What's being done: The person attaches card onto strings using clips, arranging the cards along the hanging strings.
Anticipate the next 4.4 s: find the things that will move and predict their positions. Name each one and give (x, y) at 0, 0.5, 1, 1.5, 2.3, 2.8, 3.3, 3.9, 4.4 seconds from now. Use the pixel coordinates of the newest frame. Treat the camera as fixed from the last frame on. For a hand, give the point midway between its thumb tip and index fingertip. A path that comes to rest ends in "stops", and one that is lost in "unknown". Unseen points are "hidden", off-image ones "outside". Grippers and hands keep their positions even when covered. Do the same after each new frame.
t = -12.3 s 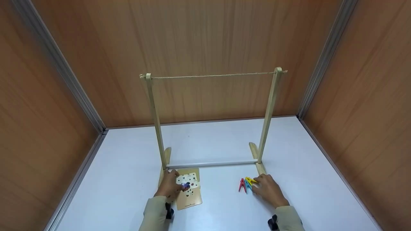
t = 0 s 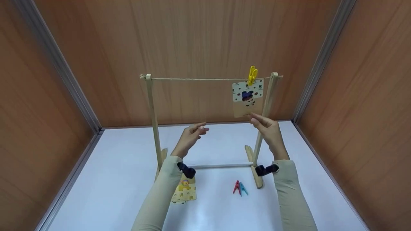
left hand: (202, 126) (194, 148) (186, 161) (177, 166) (174, 171) (174, 173) stops
right hand: (248, 117) (249, 137) (246, 155) (246, 170) (244, 184) (243, 188) stops

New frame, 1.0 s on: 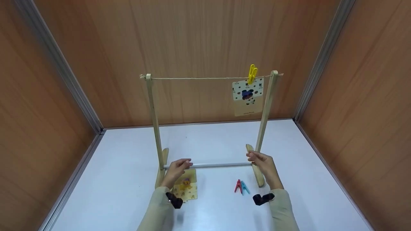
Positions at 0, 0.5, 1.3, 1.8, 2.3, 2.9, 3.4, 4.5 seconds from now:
left hand: (187, 161) (178, 166) (175, 171) (176, 172) stops
right hand: (247, 154) (247, 169) (245, 183) (244, 187) stops

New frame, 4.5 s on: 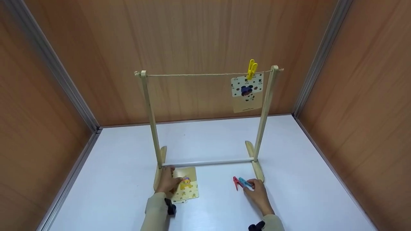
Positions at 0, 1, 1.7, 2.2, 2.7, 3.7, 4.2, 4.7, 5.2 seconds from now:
yellow card with cartoon bear: (186, 183) (190, 184) (192, 181) (196, 172) (200, 158) (207, 134) (210, 121) (212, 111) (214, 105)
blue clothespin: (245, 184) (244, 179) (243, 177) (242, 171) (239, 163) (234, 135) (233, 120) (231, 106) (231, 95)
left hand: (175, 173) (180, 172) (182, 167) (184, 161) (187, 149) (193, 125) (196, 113) (198, 103) (199, 97)
right hand: (243, 186) (244, 180) (243, 174) (242, 167) (237, 159) (234, 133) (234, 116) (233, 101) (232, 91)

